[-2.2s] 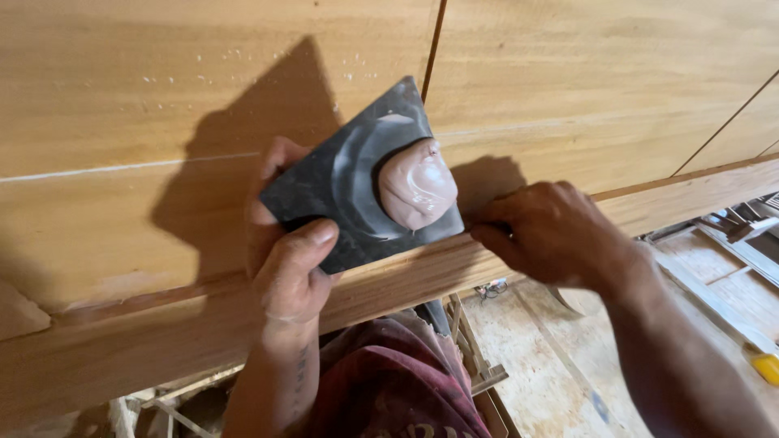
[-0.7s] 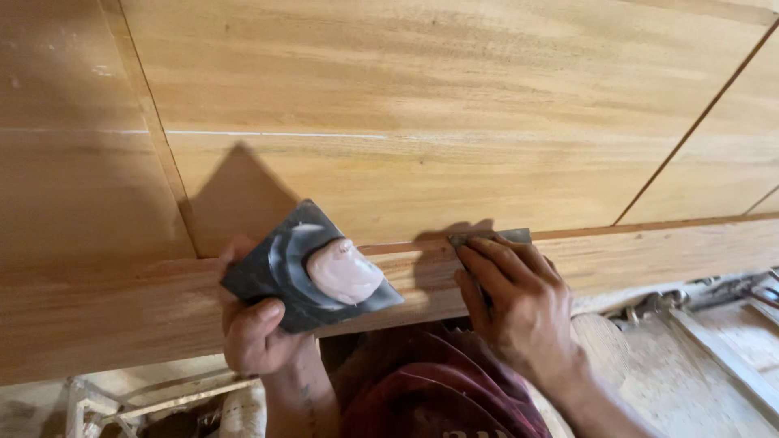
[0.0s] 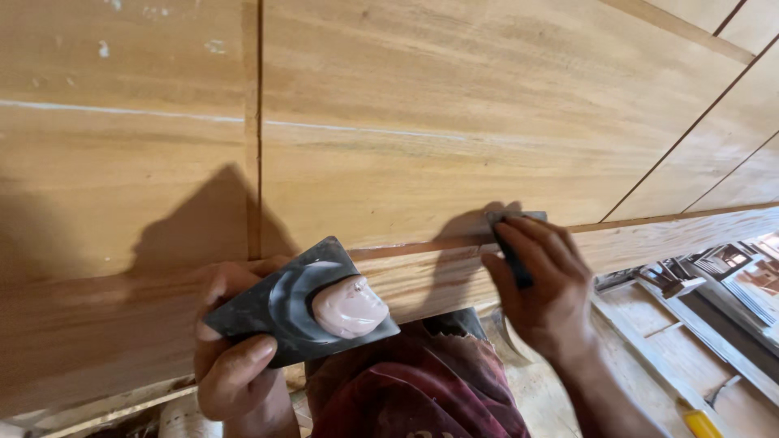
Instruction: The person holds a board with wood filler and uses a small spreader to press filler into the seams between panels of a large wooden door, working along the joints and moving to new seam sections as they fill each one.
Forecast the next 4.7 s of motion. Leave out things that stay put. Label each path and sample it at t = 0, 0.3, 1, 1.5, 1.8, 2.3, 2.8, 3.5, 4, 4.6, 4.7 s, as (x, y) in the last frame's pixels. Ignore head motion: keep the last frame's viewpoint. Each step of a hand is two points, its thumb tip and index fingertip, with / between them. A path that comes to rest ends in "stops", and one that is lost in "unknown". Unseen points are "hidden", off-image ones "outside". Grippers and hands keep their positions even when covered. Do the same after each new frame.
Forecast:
gray metal plate with pink filler: (304, 308) (285, 310) (444, 263) (519, 245) (599, 232) (588, 230) (535, 238) (559, 228) (577, 265) (563, 255) (576, 203)
small dark metal spreader: (516, 237) (478, 247) (592, 301) (607, 298) (629, 281) (705, 274) (674, 280) (572, 308) (695, 309) (653, 309) (640, 309)
left hand: (260, 349)/(279, 299) (238, 352)/(249, 295) (411, 286)/(413, 235) (503, 258)/(488, 210) (578, 238)/(578, 205) (575, 243)/(570, 188) (511, 211)/(527, 168) (539, 226)/(542, 185) (559, 254)/(574, 230) (540, 251)/(565, 229) (570, 194)/(567, 170)
right hand: (486, 254)/(498, 228) (465, 259)/(462, 241) (689, 300)/(589, 248) (635, 296)/(599, 277) (632, 295)/(620, 268) (680, 302)/(704, 279) (728, 308)/(673, 271) (573, 317)/(564, 294) (671, 353)/(688, 324) (638, 348)/(646, 323) (644, 341)/(637, 310)

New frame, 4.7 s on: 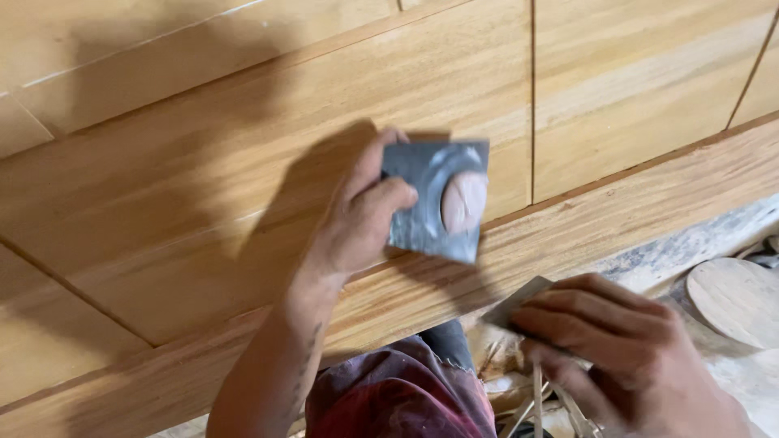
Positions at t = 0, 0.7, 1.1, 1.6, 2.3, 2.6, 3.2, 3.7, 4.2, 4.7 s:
gray metal plate with pink filler: (436, 197) (469, 141) (460, 141) (451, 122) (316, 213) (334, 270) (363, 252) (368, 244) (403, 226) (373, 229)
small dark metal spreader: (521, 307) (440, 252) (440, 245) (461, 238) (462, 266) (486, 231) (515, 204) (528, 230) (533, 228) (584, 195)
left hand: (411, 194)/(418, 165) (462, 163)/(461, 138) (443, 157)/(452, 118) (423, 132)/(439, 92) (276, 249)/(283, 212) (297, 296)/(302, 263) (325, 280)/(336, 246) (326, 273)/(336, 239) (360, 255)/(371, 221) (330, 258)/(340, 214)
right hand: (528, 347)/(515, 309) (416, 283)/(411, 261) (402, 281)/(404, 265) (433, 263)/(435, 247) (440, 261)/(448, 261) (452, 250)/(460, 237) (485, 226)/(491, 212) (508, 235)/(527, 236) (523, 234)/(536, 228) (562, 203)/(565, 195)

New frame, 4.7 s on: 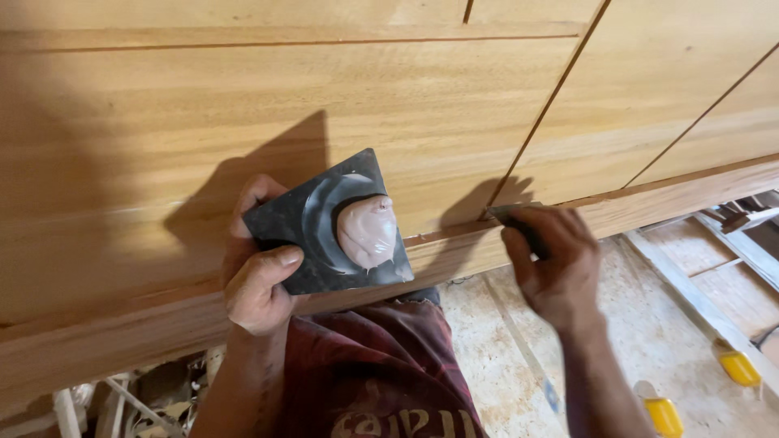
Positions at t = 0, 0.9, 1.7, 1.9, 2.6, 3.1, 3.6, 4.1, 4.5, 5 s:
gray metal plate with pink filler: (332, 227) (282, 244) (236, 269) (225, 263) (204, 272) (195, 282) (190, 315) (358, 391) (401, 401) outside
small dark metal spreader: (517, 224) (444, 241) (403, 272) (387, 252) (368, 269) (340, 270) (353, 371) (453, 429) outside outside
left hand: (283, 256)/(294, 199) (229, 277)/(247, 221) (186, 305)/(205, 247) (172, 300)/(191, 235) (150, 309)/(171, 245) (135, 325)/(155, 259) (136, 359)/(117, 281) (320, 415)/(329, 377) (378, 415)/(385, 393) outside
right hand: (499, 226)/(502, 218) (421, 242)/(428, 229) (380, 266)/(386, 260) (365, 250)/(368, 237) (338, 268)/(348, 261) (305, 287)/(302, 266) (403, 371)/(352, 335) (497, 428)/(471, 407) outside outside/(368, 430)

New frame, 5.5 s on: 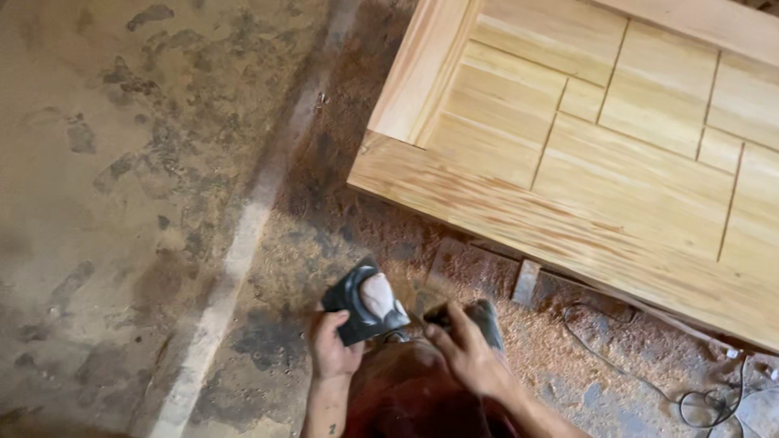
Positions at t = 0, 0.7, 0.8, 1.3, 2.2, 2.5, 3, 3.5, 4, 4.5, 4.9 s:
gray metal plate with pink filler: (365, 303) (253, 163) (227, 135) (244, 38) outside outside outside outside outside outside outside
small dark metal spreader: (441, 316) (339, 137) (311, 115) (323, 79) (390, 24) outside (409, 56) outside outside outside outside
left hand: (340, 311)/(347, 282) (222, 170)/(232, 148) (197, 133)/(209, 112) (214, 20)/(243, 13) outside outside outside/(500, 4) outside outside outside outside
right hand: (434, 331)/(437, 325) (360, 124)/(347, 125) (328, 105)/(324, 104) (335, 78)/(336, 76) (425, 42)/(410, 28) outside (409, 75)/(419, 74) outside outside outside outside

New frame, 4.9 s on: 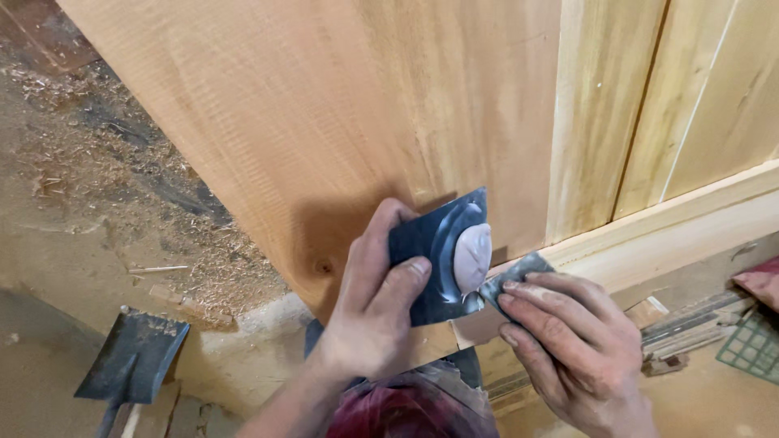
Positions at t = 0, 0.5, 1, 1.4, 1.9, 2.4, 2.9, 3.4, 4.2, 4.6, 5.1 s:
gray metal plate with pink filler: (442, 258) (467, 256) (485, 240) (473, 216) (471, 226) (457, 221) (462, 220) (458, 222) (466, 219) (492, 231) (419, 215)
small dark metal spreader: (516, 281) (539, 275) (536, 300) (510, 287) (505, 289) (492, 284) (495, 297) (514, 282) (554, 252) (535, 267) (492, 279)
left hand: (416, 263)/(415, 230) (449, 276)/(440, 244) (475, 258)/(457, 230) (450, 243)/(444, 211) (447, 246)/(445, 222) (428, 241)/(426, 207) (436, 244)/(434, 214) (431, 242)/(432, 209) (449, 244)/(442, 218) (484, 261)/(476, 237) (405, 253)/(395, 227)
right hand: (506, 323)/(509, 295) (543, 311)/(546, 286) (549, 326)/(544, 307) (496, 322)/(497, 293) (484, 322)/(487, 294) (465, 325)/(465, 303) (474, 314)/(474, 298) (464, 319)/(477, 308) (547, 277)/(550, 254) (535, 307)/(536, 282) (469, 310)/(468, 290)

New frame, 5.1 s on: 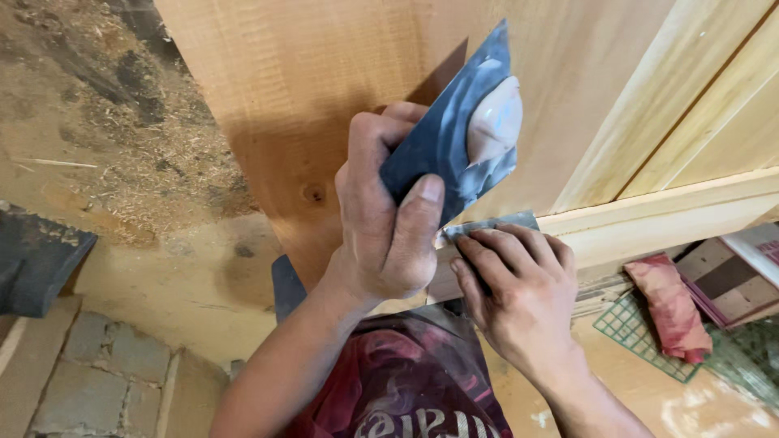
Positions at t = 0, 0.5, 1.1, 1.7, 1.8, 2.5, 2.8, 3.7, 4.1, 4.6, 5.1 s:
gray metal plate with pink filler: (458, 134) (464, 144) (455, 134) (449, 139) (451, 137) (445, 147) (450, 156) (555, 144) (563, 124) (583, 132) (573, 130)
small dark metal spreader: (489, 234) (494, 231) (503, 218) (493, 218) (498, 217) (545, 224) (567, 227) (580, 239) (548, 227) (576, 259) (547, 242)
left hand: (430, 182)/(417, 146) (438, 180)/(425, 151) (430, 174)/(419, 156) (425, 176)/(414, 148) (426, 175)/(415, 151) (415, 184)/(408, 151) (418, 193)/(413, 153) (529, 188)/(516, 149) (527, 171)/(527, 136) (539, 178)/(545, 153) (539, 177)/(540, 143)
right hand: (455, 263)/(459, 241) (448, 270)/(455, 259) (460, 255)/(466, 228) (442, 264)/(454, 261) (447, 264)/(458, 259) (462, 281)/(463, 260) (553, 259)/(563, 227) (575, 266)/(573, 244) (489, 280)/(496, 252) (544, 261)/(542, 237) (531, 254)/(544, 245)

